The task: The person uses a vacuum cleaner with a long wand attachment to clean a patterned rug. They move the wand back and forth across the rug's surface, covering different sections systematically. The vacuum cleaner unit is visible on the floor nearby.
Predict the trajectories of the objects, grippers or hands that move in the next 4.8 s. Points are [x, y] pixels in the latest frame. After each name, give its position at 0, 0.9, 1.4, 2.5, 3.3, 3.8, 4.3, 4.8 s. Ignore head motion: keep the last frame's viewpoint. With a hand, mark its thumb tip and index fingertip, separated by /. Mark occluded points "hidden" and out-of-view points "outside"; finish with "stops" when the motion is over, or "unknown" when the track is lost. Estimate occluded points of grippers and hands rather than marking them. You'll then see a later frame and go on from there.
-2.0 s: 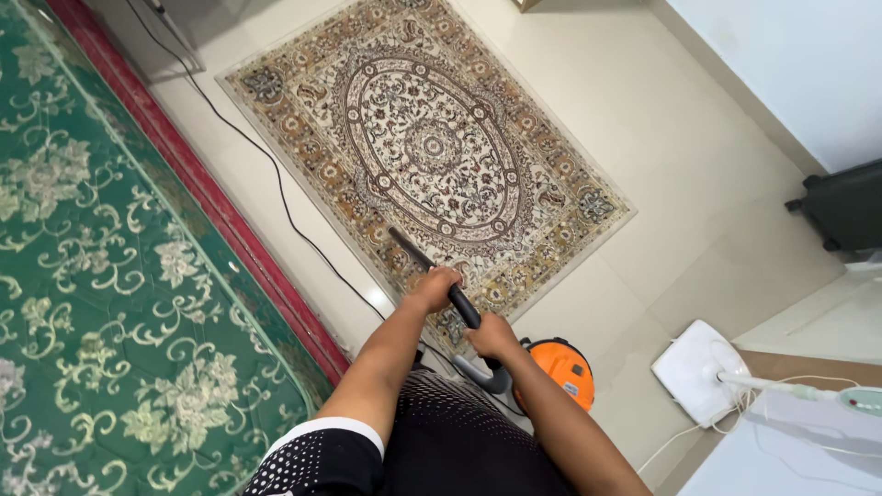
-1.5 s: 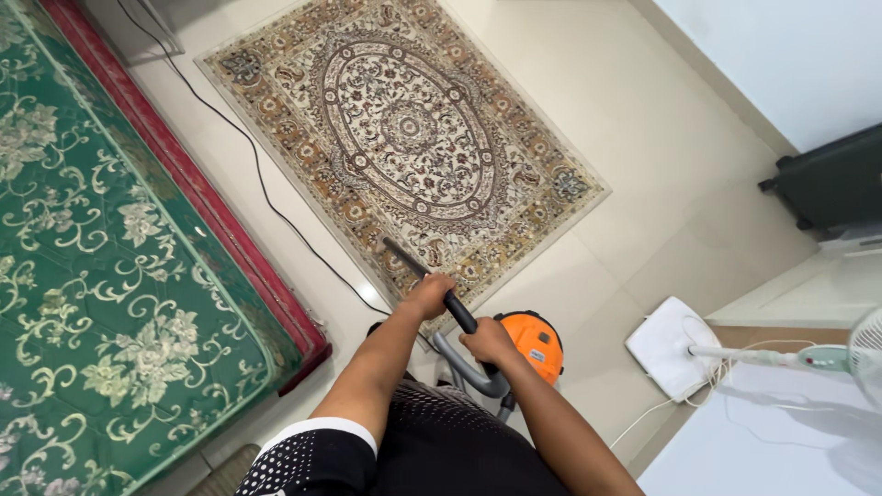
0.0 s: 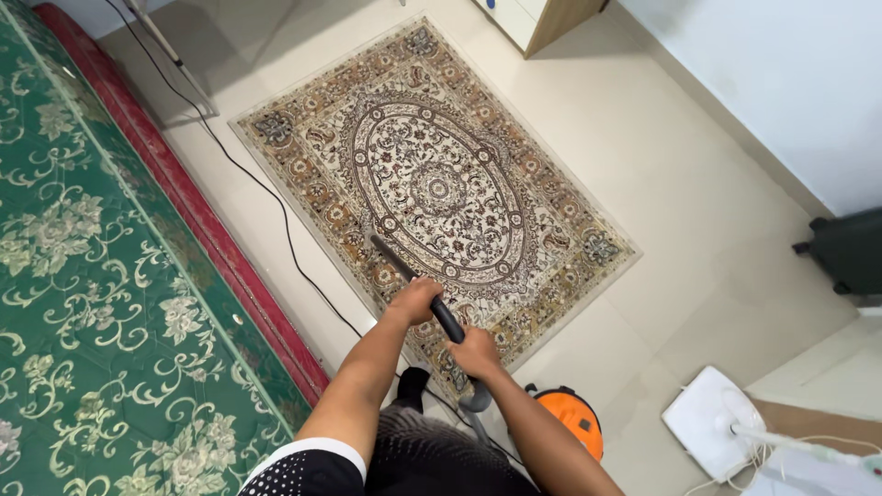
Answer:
black vacuum wand with gray hose: [418, 287] [423, 306] [451, 356] [473, 372] [439, 288] [431, 277] [435, 288] [448, 329]
left hand: [428, 309]/[437, 299] [437, 324]/[442, 318] [469, 376]/[470, 368] [482, 387]/[490, 378] [452, 309]/[459, 299] [440, 298]/[447, 290] [446, 310]/[453, 303] [459, 352]/[467, 342]
right hand: [447, 344]/[456, 339] [451, 363]/[463, 357] [485, 416]/[496, 421] [514, 439]/[521, 432] [477, 347]/[486, 344] [466, 327]/[473, 324] [472, 343]/[481, 341] [488, 387]/[496, 382]

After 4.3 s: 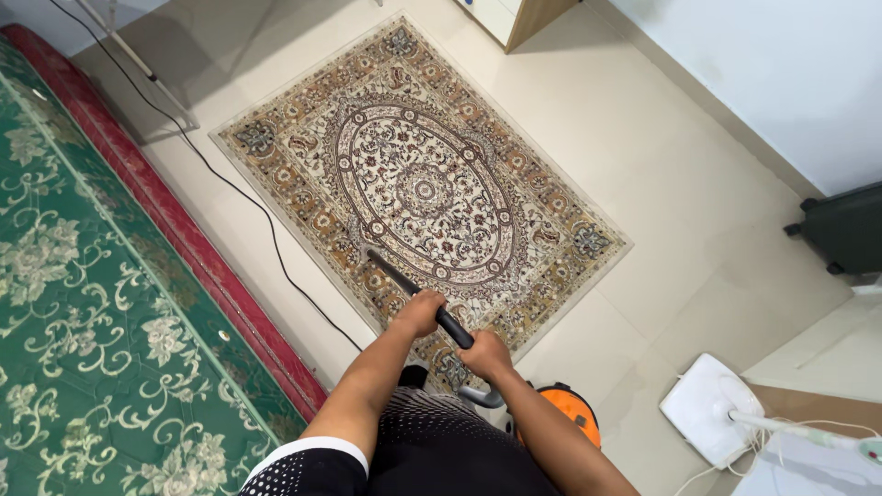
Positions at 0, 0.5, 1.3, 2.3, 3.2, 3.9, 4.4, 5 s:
black vacuum wand with gray hose: [420, 298] [435, 337] [452, 395] [432, 316] [429, 238] [430, 272] [435, 327] [426, 371]
left hand: [433, 318]/[439, 311] [447, 360]/[454, 349] [459, 413]/[469, 397] [445, 344]/[453, 334] [437, 263]/[442, 259] [437, 298]/[443, 295] [441, 352]/[450, 347] [437, 403]/[446, 393]
right hand: [457, 351]/[467, 349] [476, 395]/[483, 389] [491, 466]/[497, 455] [458, 387]/[470, 387] [436, 301]/[449, 304] [439, 341]/[450, 344] [449, 403]/[458, 401] [446, 454]/[457, 449]

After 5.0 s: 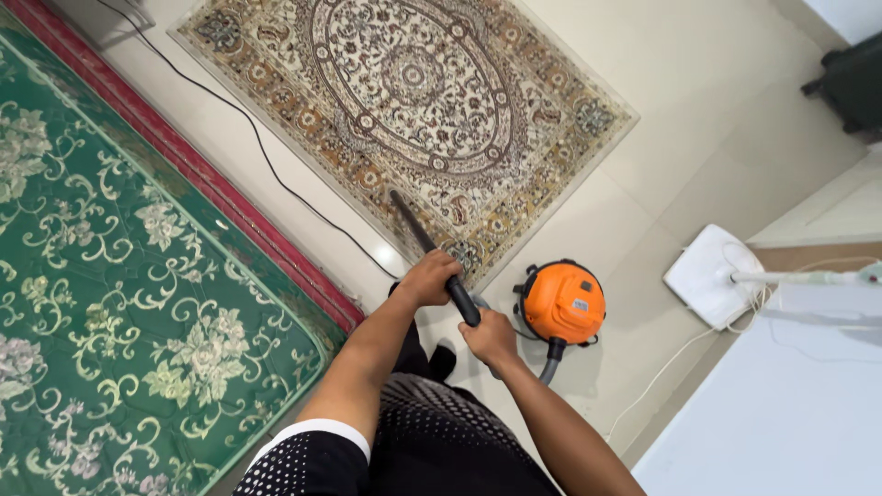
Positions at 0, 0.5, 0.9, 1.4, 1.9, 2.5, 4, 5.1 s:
black vacuum wand with gray hose: [436, 258] [399, 169] [375, 129] [389, 159] [427, 227] [472, 276] [321, 159] [416, 227]
left hand: [449, 287]/[457, 276] [416, 206]/[422, 196] [392, 157]/[396, 149] [411, 193]/[415, 187] [451, 255]/[456, 249] [486, 288]/[493, 281] [353, 183]/[358, 172] [441, 243]/[443, 238]
right hand: [461, 325]/[471, 322] [428, 234]/[438, 233] [400, 187]/[412, 186] [424, 225]/[433, 228] [466, 289]/[476, 289] [516, 327]/[525, 326] [370, 210]/[380, 208] [469, 273]/[482, 276]

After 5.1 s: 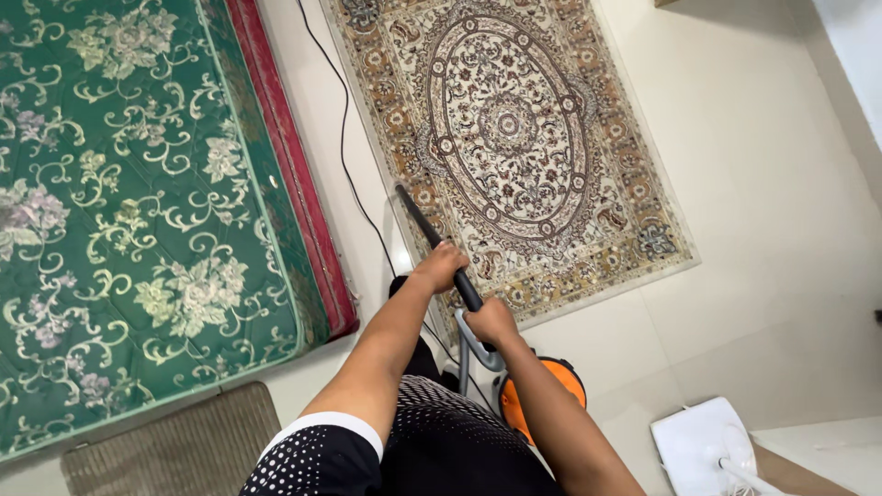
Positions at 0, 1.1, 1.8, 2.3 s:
black vacuum wand with gray hose: [440, 248] [441, 272] [451, 305] [471, 332]
left hand: [455, 273]/[460, 270] [456, 301]/[464, 295] [469, 328]/[474, 326] [483, 356]/[491, 352]
right hand: [467, 314]/[477, 323] [468, 342]/[478, 347] [484, 373]/[494, 374] [503, 400]/[512, 395]

